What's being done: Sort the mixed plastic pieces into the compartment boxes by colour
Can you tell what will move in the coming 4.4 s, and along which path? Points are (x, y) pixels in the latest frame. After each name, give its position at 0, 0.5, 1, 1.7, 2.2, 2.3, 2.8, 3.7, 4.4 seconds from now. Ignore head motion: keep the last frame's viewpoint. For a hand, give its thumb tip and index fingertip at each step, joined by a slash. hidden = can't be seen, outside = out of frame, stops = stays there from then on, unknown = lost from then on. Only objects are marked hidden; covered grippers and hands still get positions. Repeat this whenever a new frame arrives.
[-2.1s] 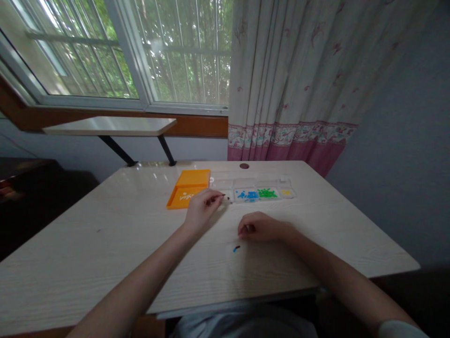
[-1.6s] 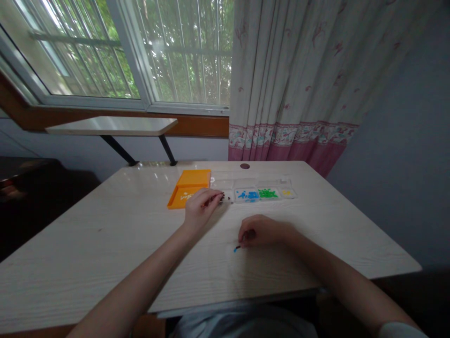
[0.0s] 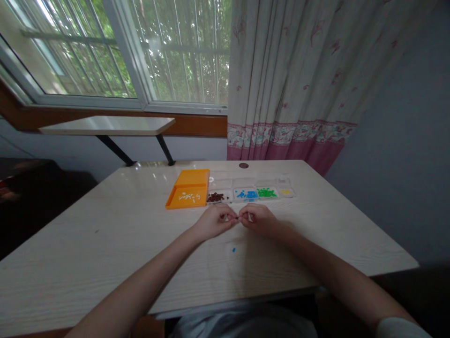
small blue plastic piece: (233, 250) (233, 250) (234, 250) (236, 230) (236, 218) (237, 217) (237, 216) (238, 215) (256, 196)
small brown plastic piece: (237, 219) (233, 213) (225, 197) hidden hidden hidden hidden hidden hidden
left hand: (238, 221)/(237, 221) (232, 215)/(232, 217) (223, 200)/(224, 199) (217, 196)/(216, 195) (236, 219)/(236, 221) (236, 218)/(236, 221) (235, 222)/(236, 224) (234, 217)/(236, 218) (232, 220)/(234, 223)
right hand: (242, 220)/(240, 218) (241, 217)/(240, 216) (238, 253)/(232, 250) (237, 240)/(233, 243) (240, 218)/(237, 216) (240, 217)/(238, 215) (239, 223)/(237, 221) (239, 216)/(239, 215) (257, 198)/(254, 197)

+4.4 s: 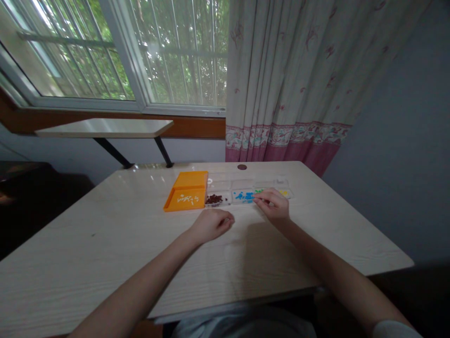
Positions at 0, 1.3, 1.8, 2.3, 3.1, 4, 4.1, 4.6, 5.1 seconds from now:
orange hinged box with printed lid: (187, 192) (187, 192) (186, 191) (171, 199) (177, 232) (327, 218) (321, 198) (302, 172) (302, 172)
left hand: (231, 222)/(233, 224) (168, 181)/(167, 184) (180, 182)/(177, 183) (155, 191)/(154, 185) unknown
right hand: (255, 200)/(252, 199) (243, 219)/(241, 222) (203, 233)/(196, 225) (203, 225)/(204, 206) (190, 252)/(192, 236) (341, 232)/(329, 220) (333, 209)/(322, 200) (311, 180)/(301, 172) unknown

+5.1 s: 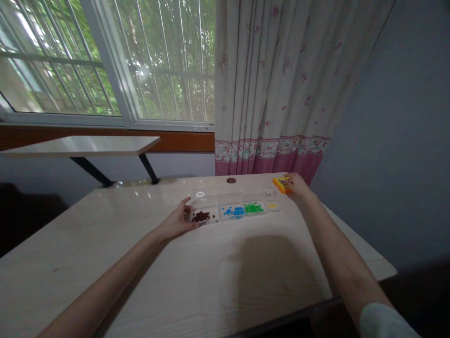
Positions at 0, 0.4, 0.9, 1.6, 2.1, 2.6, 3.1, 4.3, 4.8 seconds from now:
clear box of brown pieces: (204, 214) (199, 231) (194, 239) (190, 241) (191, 242) (193, 242) (289, 210) (293, 198) (294, 199)
clear box of blue pieces: (232, 210) (232, 210) (232, 210) (232, 210) (232, 210) (232, 210) (232, 210) (232, 209) (223, 229)
left hand: (198, 223)/(190, 198) (188, 243)/(182, 209) (185, 251)/(180, 212) (183, 253)/(184, 216) (187, 253)/(191, 228) (186, 256)/(190, 228) (186, 256)/(193, 234) (229, 220)/(214, 189) (216, 244)/(212, 212)

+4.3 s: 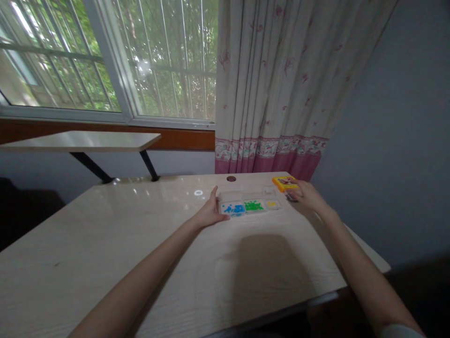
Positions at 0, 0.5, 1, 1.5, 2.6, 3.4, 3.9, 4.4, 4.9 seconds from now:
clear box of blue pieces: (233, 207) (225, 226) (224, 228) (223, 228) (277, 214) (306, 208) (300, 205) (305, 208) (305, 208)
clear box of green pieces: (255, 205) (255, 205) (255, 205) (255, 205) (255, 205) (253, 204) (249, 208) (231, 224) (231, 225)
left hand: (230, 217)/(216, 186) (218, 240)/(213, 209) (209, 229)/(212, 221) (214, 234)/(217, 224) (220, 243)/(222, 224) (252, 219)/(238, 189) (248, 219)/(238, 192) (225, 242)/(224, 220) (225, 233)/(222, 221)
right hand: (292, 193)/(289, 182) (236, 208)/(232, 195) (239, 231)/(232, 227) (236, 232)/(231, 230) (285, 210)/(284, 203) (311, 205)/(313, 208) (292, 193)/(293, 187) (247, 230)/(238, 223) (243, 228)/(238, 216)

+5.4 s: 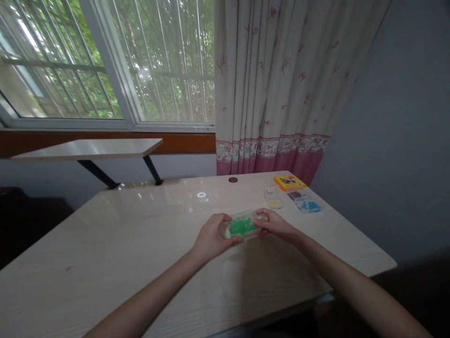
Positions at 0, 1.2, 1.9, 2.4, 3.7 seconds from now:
clear box of green pieces: (243, 226) (323, 220) stops
small clear box of yellow pieces: (274, 202) (274, 202) (248, 207) (227, 223) (224, 226)
left hand: (240, 239)/(232, 222) (227, 232)/(226, 236) (230, 224)/(228, 220) (225, 224)/(222, 212) (224, 228)/(220, 215)
right hand: (253, 221)/(254, 215) (328, 208)/(331, 208) (246, 218)/(256, 190) (232, 235)/(231, 209) (232, 226)/(232, 217)

